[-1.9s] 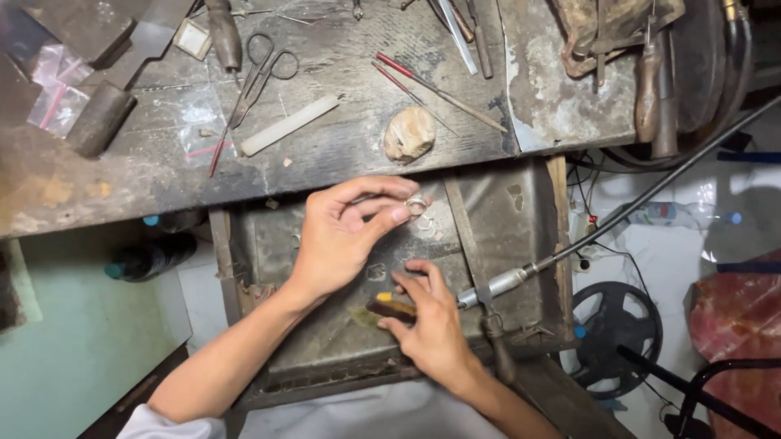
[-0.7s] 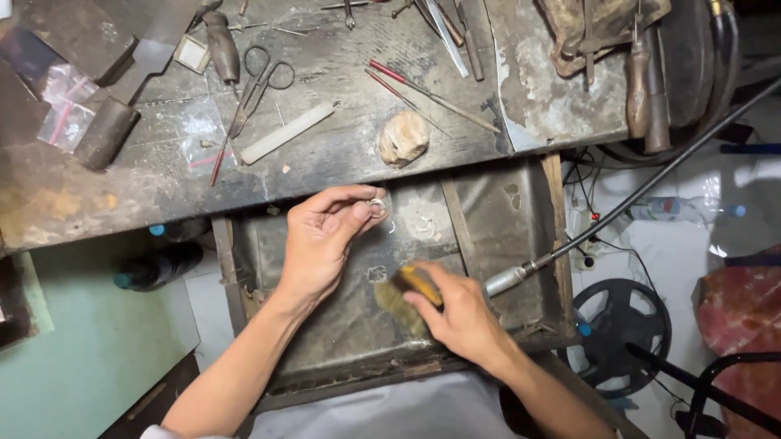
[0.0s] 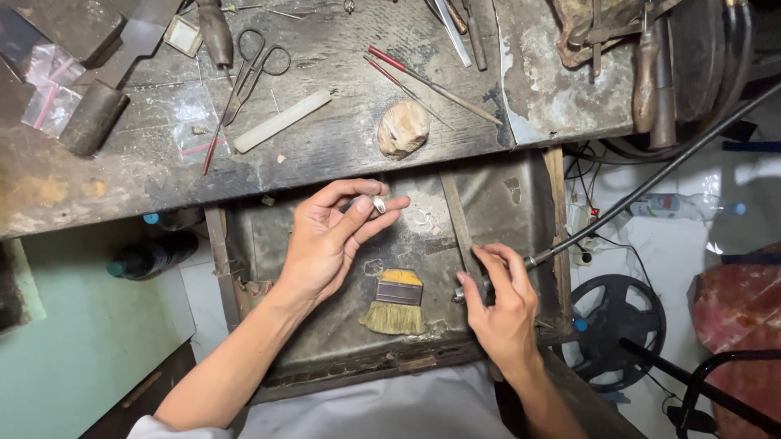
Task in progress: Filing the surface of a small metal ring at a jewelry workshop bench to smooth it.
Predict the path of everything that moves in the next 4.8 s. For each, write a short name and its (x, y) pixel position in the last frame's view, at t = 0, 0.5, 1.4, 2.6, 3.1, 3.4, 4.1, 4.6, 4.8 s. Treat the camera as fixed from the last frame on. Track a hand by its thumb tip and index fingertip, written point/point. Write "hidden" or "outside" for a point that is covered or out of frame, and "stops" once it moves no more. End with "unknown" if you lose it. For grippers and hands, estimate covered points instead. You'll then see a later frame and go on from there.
small silver ring: (379, 205) (384, 206) (376, 212) (387, 137) (385, 130) stops
large flat file with wooden handle: (466, 248) (466, 248) (469, 248) (410, 173) (400, 140) (419, 98) (422, 116) (436, 73) (419, 167)
left hand: (369, 204)/(378, 191) (383, 216)/(378, 196) (392, 215)/(385, 207) (389, 136)/(385, 140) (389, 132)/(387, 128) (384, 125)/(384, 123) (384, 123)/(383, 123) (388, 127)/(382, 127) (387, 129)/(383, 129)
right hand: (463, 273)/(475, 249) (460, 292)/(475, 253) (471, 287)/(478, 248) (419, 266)/(418, 236) (408, 242)/(405, 209) (414, 211)/(414, 175) (411, 222)/(409, 192) (412, 185)/(417, 152) (398, 260)/(401, 233)

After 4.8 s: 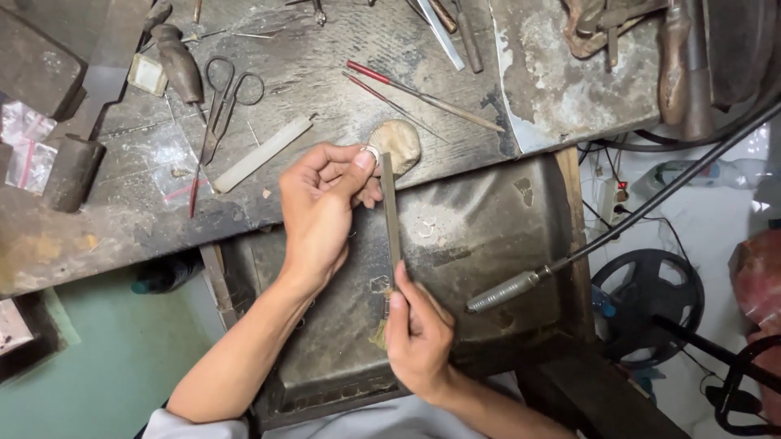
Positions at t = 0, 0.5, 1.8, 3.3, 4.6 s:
small silver ring: (369, 156) (369, 155) (372, 157) (376, 158) (366, 176)
large flat file with wooden handle: (394, 238) (398, 230) (400, 207) (401, 156) (419, 167)
left hand: (372, 157)/(368, 157) (367, 151)/(367, 150) (374, 154)/(375, 146) (376, 158)/(379, 151) (358, 178)/(366, 159)
right hand: (397, 295)/(398, 267) (402, 291)/(404, 259) (406, 266)/(401, 238) (418, 241)/(413, 214) (441, 242)/(436, 212)

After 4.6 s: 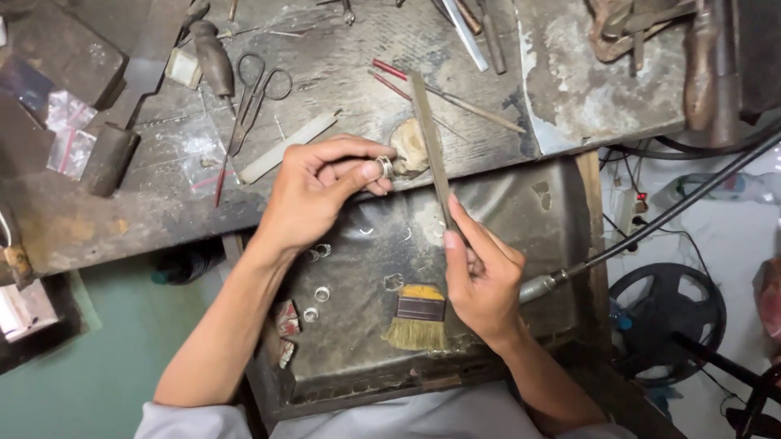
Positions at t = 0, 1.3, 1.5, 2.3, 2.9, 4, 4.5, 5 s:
small silver ring: (384, 167) (392, 151) (391, 149) (393, 152) stops
large flat file with wooden handle: (436, 161) (428, 233) (417, 208) (392, 106) (389, 100) (407, 145) (423, 222) (433, 221)
left hand: (376, 169)/(385, 151) (392, 152)/(391, 146) (394, 148)/(392, 146) (391, 149)/(394, 143) (393, 148)/(396, 138) (393, 152)/(398, 138) (393, 154)/(398, 141) (398, 154)/(399, 146)
right hand: (455, 236)/(451, 206) (438, 293)/(436, 264) (421, 266)/(423, 240) (416, 179)/(405, 148) (412, 175)/(401, 142) (424, 217)/(418, 187) (428, 279)/(425, 254) (434, 282)/(442, 257)

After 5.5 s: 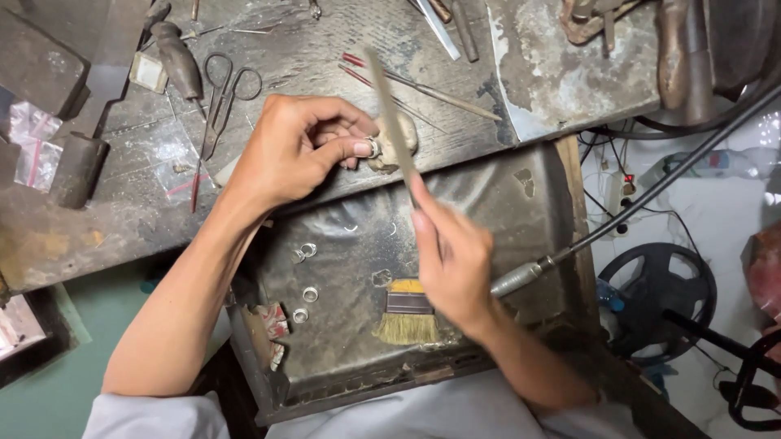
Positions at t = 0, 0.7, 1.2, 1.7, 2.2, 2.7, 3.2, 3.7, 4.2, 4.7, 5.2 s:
small silver ring: (371, 148) (371, 147) (373, 145) (369, 147) (368, 146) (371, 146) (374, 147) (373, 148) (374, 149) (375, 152) (405, 206)
large flat file with wooden handle: (397, 137) (407, 204) (396, 138) (366, 111) (381, 133) (401, 208) (408, 218) (410, 158) (379, 123) (382, 132) (428, 123)
left hand: (372, 146)/(374, 132) (365, 147)/(341, 50) (368, 147)/(321, 70) (371, 147)/(331, 106) (372, 146)/(327, 113) (368, 141)/(329, 104) (366, 142)/(331, 101) (364, 143)/(331, 99) (369, 145)/(330, 99) (366, 144)/(328, 102) (405, 204)/(401, 192)
right hand: (415, 216)/(416, 186) (415, 262)/(419, 233) (415, 210)/(417, 175) (395, 185)/(389, 144) (394, 210)/(396, 172) (402, 264)/(408, 238) (412, 272)/(419, 246) (420, 233)/(422, 207) (407, 196)/(402, 158) (410, 200)/(403, 160) (412, 211)/(417, 192)

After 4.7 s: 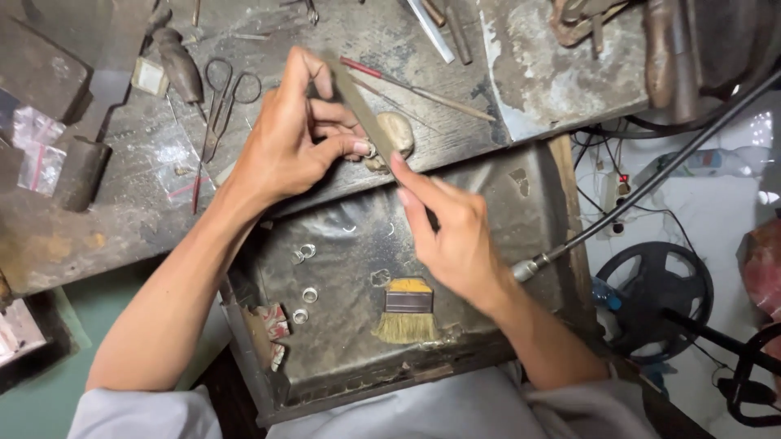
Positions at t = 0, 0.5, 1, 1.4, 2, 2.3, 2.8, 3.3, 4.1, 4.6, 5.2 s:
small silver ring: (369, 150) (399, 198) (405, 197) (409, 194) (407, 198) (402, 196) (403, 196) (404, 195) (409, 197) (378, 190) (355, 188)
large flat file with wooden handle: (375, 130) (415, 138) (399, 150) (405, 147) (406, 144) (407, 147) (418, 144) (423, 146) (441, 145) (543, 90) (495, 97)
left hand: (360, 142)/(321, 102) (398, 200)/(395, 188) (396, 197)/(401, 185) (401, 206)/(395, 172) (408, 210)/(392, 170) (405, 209)/(393, 171) (398, 202)/(396, 188) (399, 203)/(398, 183) (401, 204)/(402, 188) (388, 202)/(384, 197) (351, 198)/(352, 203)
right hand: (404, 197)/(396, 157) (405, 206)/(410, 187) (405, 207)/(403, 205) (410, 204)/(406, 205) (414, 201)/(407, 203) (412, 202)/(402, 203) (415, 201)/(407, 192) (414, 200)/(405, 195) (417, 205)/(419, 194) (508, 149)/(540, 115) (490, 158)/(509, 116)

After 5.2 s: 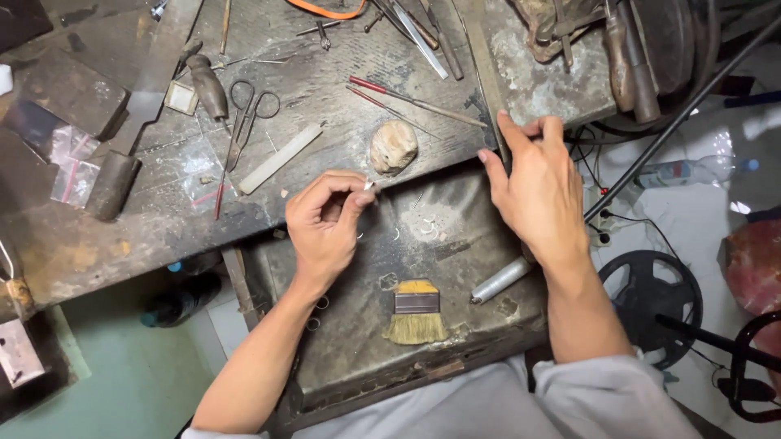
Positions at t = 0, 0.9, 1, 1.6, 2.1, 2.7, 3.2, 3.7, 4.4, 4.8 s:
small silver ring: (369, 187) (339, 166) (343, 166) (325, 164) (335, 156) (335, 156) (335, 156) (325, 163) hidden hidden
flat brush with yellow handle: (416, 311) (416, 311) (416, 311) (416, 311) (409, 323) (431, 303) (345, 110) hidden hidden (309, 156)
large flat file with wooden handle: (492, 91) (515, 119) stops
long red-handled needle file: (416, 101) (411, 115) (413, 121) (428, 124) (438, 133) (331, 41) (306, 47) stops
thin red-handled needle file: (392, 111) (392, 111) (392, 111) (392, 111) (392, 117) (307, 58) (271, 82) stops
white rectangular stick: (281, 159) (281, 159) (281, 159) (281, 159) (281, 159) (281, 159) (216, 135) (185, 149) stops
left hand: (371, 187)/(369, 195) (341, 173)/(330, 156) (346, 175)/(333, 159) (331, 173)/(328, 169) (380, 113)/(378, 98) (270, 79)/(255, 87) (231, 173)/(239, 149) (329, 170)/(322, 150) (312, 256)/(310, 250) (309, 260)/(310, 249)
right hand: (487, 155)/(500, 119) (452, 107)/(439, 102) (453, 114)/(453, 119) (445, 306)/(438, 282) (424, 333)/(396, 287) (451, 308)/(445, 299) (406, 130)/(368, 128) (426, 98)/(414, 91) (345, 131)/(318, 111) (381, 173)/(311, 146)

